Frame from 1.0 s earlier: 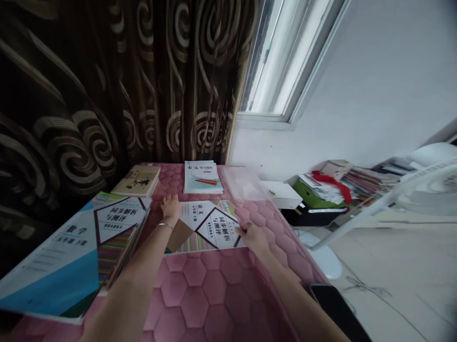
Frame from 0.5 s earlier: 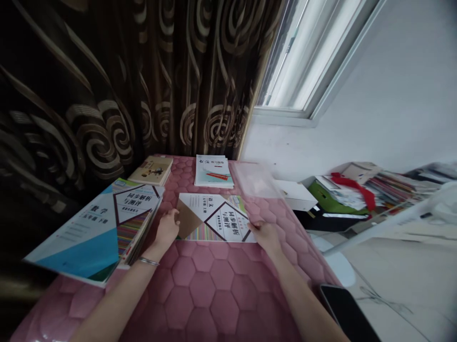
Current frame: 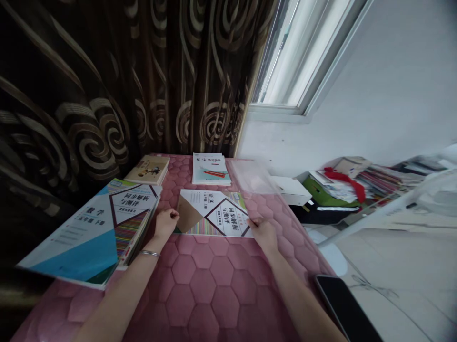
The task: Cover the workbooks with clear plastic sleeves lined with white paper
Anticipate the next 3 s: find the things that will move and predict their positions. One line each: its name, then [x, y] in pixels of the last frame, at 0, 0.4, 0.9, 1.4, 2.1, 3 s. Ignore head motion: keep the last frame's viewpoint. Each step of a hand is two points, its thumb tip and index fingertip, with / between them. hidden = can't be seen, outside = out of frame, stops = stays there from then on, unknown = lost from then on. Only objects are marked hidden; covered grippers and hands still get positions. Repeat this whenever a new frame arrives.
left hand: [176, 217]/[178, 217] [197, 233]/[201, 233] [199, 234]/[201, 236] [173, 231]/[178, 231] [196, 239]/[201, 236] [172, 233]/[181, 226]
right hand: [250, 221]/[250, 225] [247, 221]/[245, 223] [208, 236]/[210, 235] [252, 236]/[248, 237] [227, 240]/[225, 236] [250, 236]/[242, 234]

